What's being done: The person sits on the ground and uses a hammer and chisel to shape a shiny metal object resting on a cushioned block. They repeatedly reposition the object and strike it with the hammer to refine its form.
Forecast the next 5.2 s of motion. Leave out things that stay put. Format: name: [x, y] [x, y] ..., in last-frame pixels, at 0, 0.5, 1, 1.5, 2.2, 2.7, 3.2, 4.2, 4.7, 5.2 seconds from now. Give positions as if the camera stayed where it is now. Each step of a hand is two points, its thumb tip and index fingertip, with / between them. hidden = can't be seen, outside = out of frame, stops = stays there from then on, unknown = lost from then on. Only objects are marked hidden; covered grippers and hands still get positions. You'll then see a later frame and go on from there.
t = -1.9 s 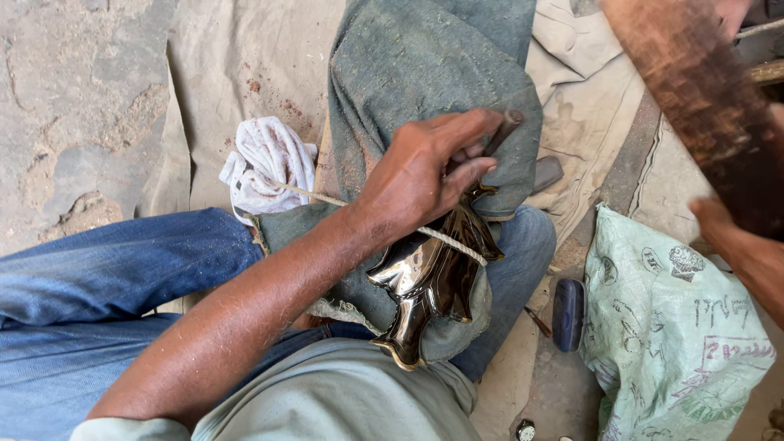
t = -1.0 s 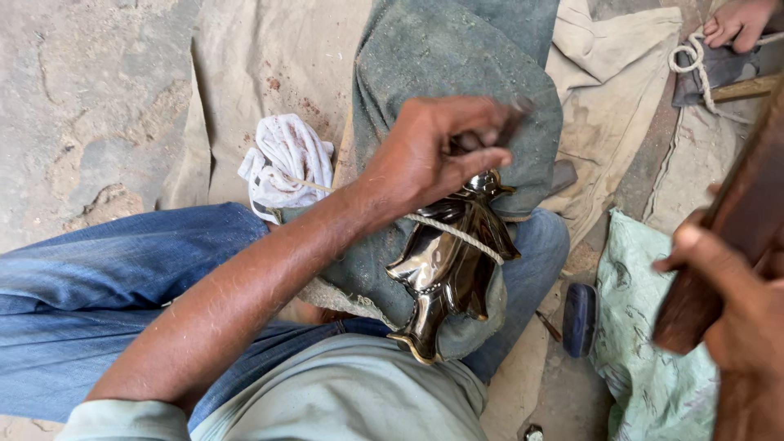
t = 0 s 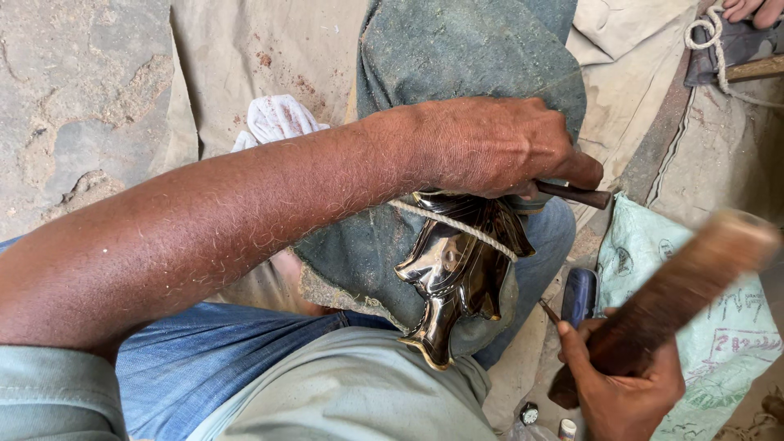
flat wooden mallet stick: [662, 304] [625, 307] [601, 302] [619, 311] [587, 322] [566, 314] [554, 303] [550, 305] [541, 308] [529, 311]
dark steel chisel: [557, 190] [547, 203] [578, 197] [563, 205] [556, 212] [610, 129] [545, 156] [565, 215] [560, 224] [556, 233]
left hand: [544, 205]/[590, 181] [536, 205]/[574, 199] [557, 206]/[620, 187] [566, 185]/[591, 194] [569, 196]/[589, 208] [585, 151]/[641, 118] [534, 184]/[545, 150] [559, 197]/[540, 200] [558, 208]/[546, 198] [549, 217]/[551, 203]
right hand: [572, 328]/[610, 315] [572, 318]/[598, 319] [545, 320]/[566, 304] [534, 331]/[567, 308] [527, 328]/[553, 321] [515, 317]/[528, 310] [520, 319]/[536, 296] [499, 331]/[519, 316] [492, 331]/[510, 318] [486, 336]/[502, 327]

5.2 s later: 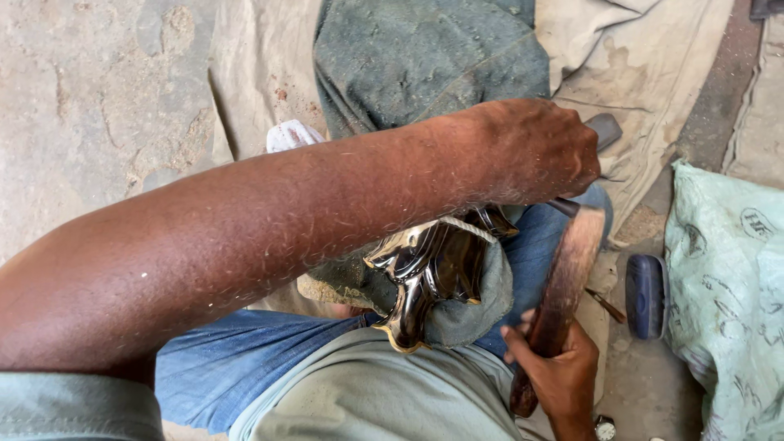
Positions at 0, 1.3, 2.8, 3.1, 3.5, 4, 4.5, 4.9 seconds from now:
flat wooden mallet stick: [560, 300] [604, 311] hidden hidden hidden hidden hidden hidden
dark steel chisel: [559, 205] [542, 154] [263, 321] [272, 280] [365, 347] [355, 360] [415, 354] [443, 253]
shiny brass flower-shaped ornament: [432, 255] [432, 255] [415, 215] [402, 174] [424, 210] [414, 231] [448, 231] [437, 238]
left hand: [546, 187]/[549, 173] [521, 158]/[577, 144] [347, 289]/[368, 285] [325, 242]/[332, 238] [384, 331]/[402, 332] [365, 355]/[393, 348] [404, 359]/[421, 348] [331, 247]/[343, 211]
right hand: [512, 331]/[530, 320] [540, 325]/[558, 314] [468, 264]/[540, 200] [464, 251]/[476, 215] [471, 252]/[502, 180] [482, 267]/[519, 190] [515, 270]/[517, 257] [483, 288]/[485, 250]

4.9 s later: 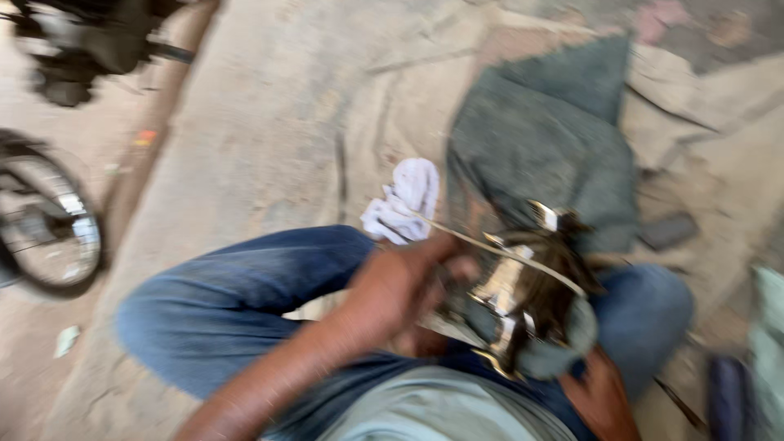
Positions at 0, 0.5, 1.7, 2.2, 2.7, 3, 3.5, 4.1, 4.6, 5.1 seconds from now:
flat wooden mallet stick: hidden hidden [780, 311] [712, 300] outside [731, 288] outside outside [780, 253] outside
dark steel chisel: [544, 305] [593, 191] [654, 243] [650, 234] [644, 226] [640, 224] [628, 218] [616, 213] [611, 204] [602, 204]
left hand: [453, 281]/[467, 254] [588, 222]/[599, 203] [617, 229]/[671, 226] [618, 226]/[666, 218] [615, 215]/[673, 208] [612, 219]/[667, 202] [613, 233]/[662, 195] [600, 233]/[648, 190] [595, 228]/[634, 185] [589, 226]/[628, 184]
right hand: [557, 365]/[563, 326] [564, 284]/[556, 272] [694, 347]/[720, 321] [693, 345]/[714, 316] [706, 330]/[730, 303] [709, 322]/[731, 299] [724, 312]/[746, 296] [741, 311]/[765, 300] [761, 299]/outside outside

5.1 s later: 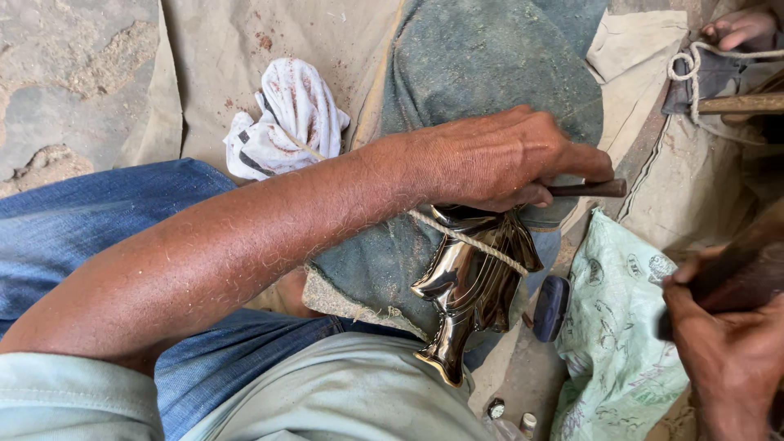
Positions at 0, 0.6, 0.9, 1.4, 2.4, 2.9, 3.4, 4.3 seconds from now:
flat wooden mallet stick: [741, 272] outside [723, 221] [676, 250] [530, 289] [516, 305] [515, 303] [518, 311]
dark steel chisel: [570, 190] [554, 181] [534, 183] [549, 249] [584, 406] hidden hidden hidden
left hand: [547, 210]/[607, 176] [540, 207]/[586, 163] [524, 203]/[557, 166] [500, 203]/[515, 181] outside/[589, 432] unknown
right hand: [674, 288]/[696, 279] [715, 291]/[752, 253] [739, 304]/[766, 263] [750, 291]/[780, 249] [483, 321]/[488, 310] [483, 316]/[488, 309] [480, 321]/[486, 310] [489, 317]/[490, 310]

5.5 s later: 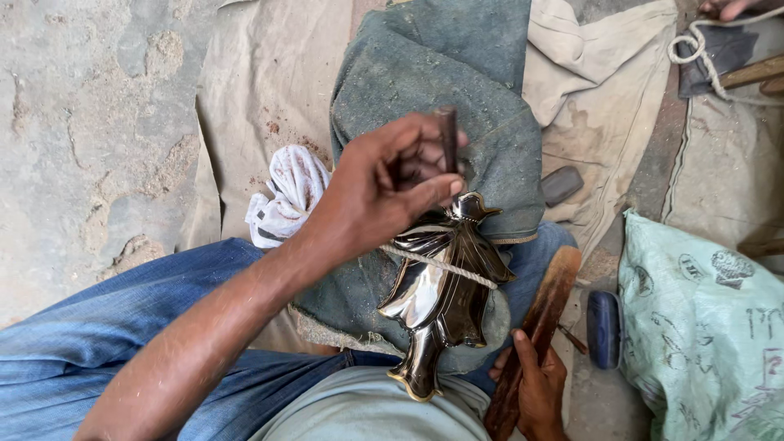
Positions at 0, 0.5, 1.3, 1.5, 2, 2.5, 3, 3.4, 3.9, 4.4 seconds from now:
flat wooden mallet stick: [533, 341] [667, 300] [620, 263] [637, 293] [591, 279] [634, 259] [636, 314] [544, 336] stops
dark steel chisel: [450, 149] [514, 165] [541, 201] [566, 220] [569, 229] [557, 212] [561, 224] [527, 307] outside [388, 299]
shiny brass flower-shaped ornament: [441, 288] [441, 288] [441, 288] [441, 288] [441, 288] [441, 288] [441, 288] [441, 288] [457, 279] [468, 273]
left hand: [460, 184]/[466, 147] [500, 189]/[530, 141] [531, 213]/[569, 180] [535, 198]/[576, 197] [543, 199]/[582, 201] [518, 206]/[575, 187] [530, 208]/[535, 207] [484, 382]/[519, 361] [448, 391]/[436, 399] [452, 324]/[472, 307]
right hand: [521, 333]/[511, 337] [594, 336]/[631, 289] [545, 310]/[566, 292] [557, 315]/[583, 294] [555, 314]/[573, 303] [584, 309]/[607, 296] [562, 316]/[581, 312] [516, 335]/[524, 329] [522, 330]/[526, 330] [522, 328]/[526, 328]

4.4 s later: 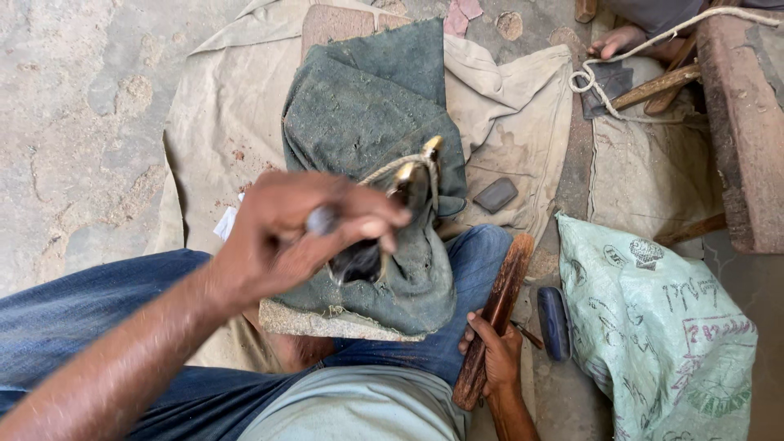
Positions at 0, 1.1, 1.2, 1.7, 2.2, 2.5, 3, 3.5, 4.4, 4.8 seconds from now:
flat wooden mallet stick: [494, 318] [498, 313] [503, 305] [440, 199] [495, 253] [501, 295] [523, 282] [581, 273] [586, 206] [576, 213]
dark steel chisel: [318, 224] [339, 194] [347, 197] [360, 200] [324, 302] [288, 237] [363, 147] [429, 184] [438, 191] [438, 187]
shiny brass flower-shaped ornament: [390, 220] [364, 257] [364, 257] [371, 263] stops
white twisted rope: [386, 169] [386, 169] [386, 169] [386, 169] [349, 276] [341, 235] stops
left hand: [368, 239]/[386, 232] [323, 225]/[350, 187] [332, 226]/[353, 190] [370, 256]/[371, 200] [326, 299]/[339, 277] [291, 254]/[298, 229] [371, 171]/[379, 147] [421, 200]/[442, 163] [430, 208]/[454, 173] [429, 204]/[453, 170]
right hand: [471, 315]/[475, 315] [471, 318]/[479, 310] [471, 316]/[479, 307] [416, 259]/[421, 206] [451, 291]/[463, 271] [467, 306]/[478, 294] [499, 308]/[512, 281] [532, 289]/[549, 264] [554, 255]/[564, 232] [539, 240]/[548, 209]

